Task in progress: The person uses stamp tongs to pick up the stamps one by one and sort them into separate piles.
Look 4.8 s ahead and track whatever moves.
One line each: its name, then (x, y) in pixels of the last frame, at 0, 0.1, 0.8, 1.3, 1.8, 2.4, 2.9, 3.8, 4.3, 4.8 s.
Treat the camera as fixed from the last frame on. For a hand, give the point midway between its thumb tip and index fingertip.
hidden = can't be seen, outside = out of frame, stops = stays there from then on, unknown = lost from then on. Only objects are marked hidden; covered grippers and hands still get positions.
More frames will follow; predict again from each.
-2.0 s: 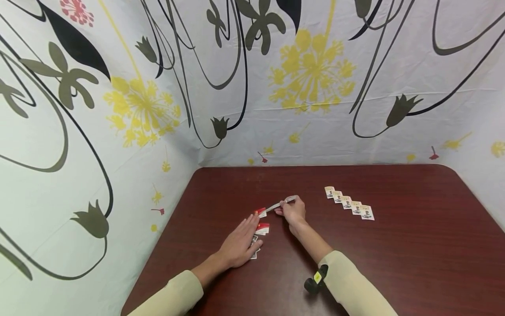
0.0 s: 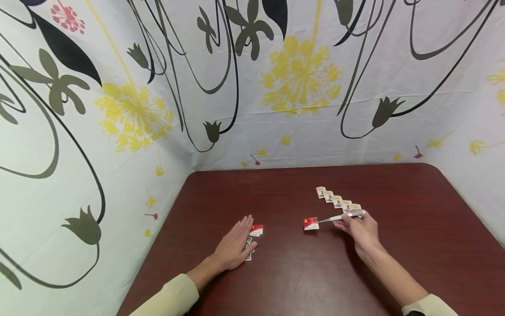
metal stamp tongs: (342, 217) (347, 221) (366, 239) (366, 240) (366, 237) (368, 237) (362, 226) (292, 218) (282, 218) (281, 219)
red and white stamp: (311, 224) (316, 227) (332, 245) stops
right hand: (349, 214) (355, 218) (373, 237) (375, 237) (374, 235) (377, 234) (370, 223) (301, 214) (291, 215) (289, 216)

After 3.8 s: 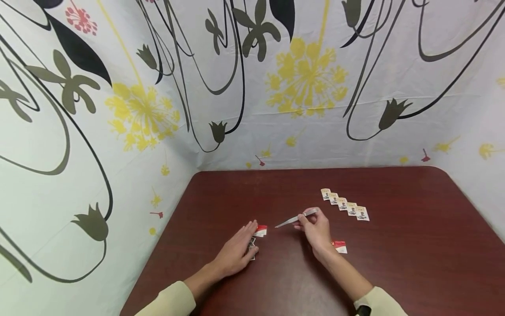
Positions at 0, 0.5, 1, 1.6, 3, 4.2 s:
metal stamp tongs: (297, 219) (287, 219) (285, 220) (285, 220) (308, 219) (376, 244)
red and white stamp: (261, 230) (261, 230) (261, 230) (261, 229) (281, 227) (340, 251)
right hand: (306, 215) (295, 216) (294, 217) (292, 218) (317, 216) (383, 240)

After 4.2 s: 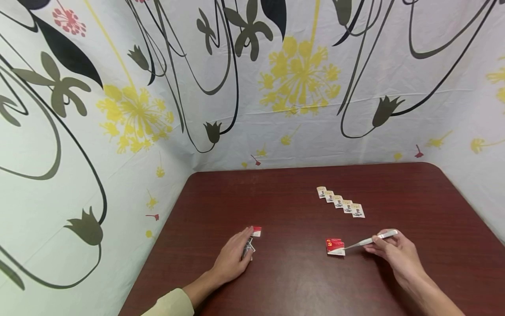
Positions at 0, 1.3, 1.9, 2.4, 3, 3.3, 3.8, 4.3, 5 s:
metal stamp tongs: (371, 241) (374, 240) (372, 240) (370, 227) (301, 224) (284, 223) (279, 221) (277, 222) (283, 220)
right hand: (378, 237) (381, 238) (382, 236) (381, 224) (311, 220) (293, 219) (287, 217) (285, 219) (290, 217)

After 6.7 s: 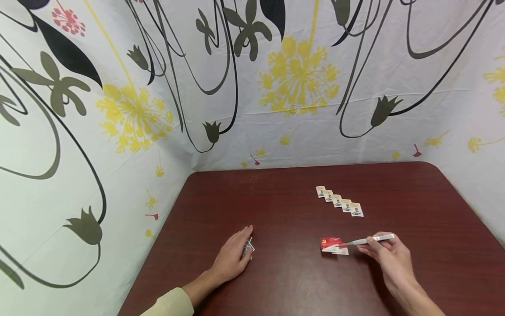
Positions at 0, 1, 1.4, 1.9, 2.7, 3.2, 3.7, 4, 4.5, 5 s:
metal stamp tongs: (366, 241) (386, 250) (388, 252) (387, 254) (390, 256) (388, 257) (386, 257) (390, 255) (359, 239) (304, 232)
red and white stamp: (331, 245) (347, 254) stops
right hand: (373, 237) (393, 247) (395, 249) (396, 251) (399, 255) (397, 255) (395, 255) (399, 254) (370, 236) (313, 228)

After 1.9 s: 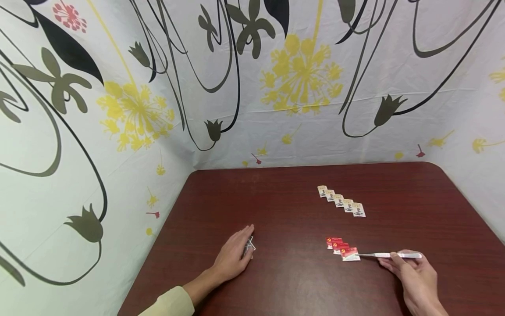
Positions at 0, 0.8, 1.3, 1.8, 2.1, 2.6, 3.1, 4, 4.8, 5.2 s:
metal stamp tongs: (390, 255) (392, 257) (391, 258) (389, 258) (392, 257) (362, 240) (306, 232) (274, 231) (270, 230) (269, 231)
right hand: (399, 252) (402, 256) (400, 256) (398, 256) (402, 255) (372, 237) (315, 228) (283, 226) (276, 225) (276, 227)

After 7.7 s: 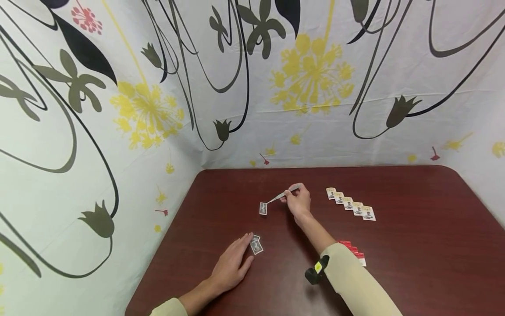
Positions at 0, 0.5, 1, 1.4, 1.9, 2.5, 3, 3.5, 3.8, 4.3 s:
metal stamp tongs: (283, 195) (279, 193) (277, 194) (277, 195) (278, 194) (283, 199) (278, 221) (276, 230) stops
right hand: (291, 191) (286, 189) (285, 191) (287, 194) (289, 193) (292, 196) (287, 216) (284, 225) stops

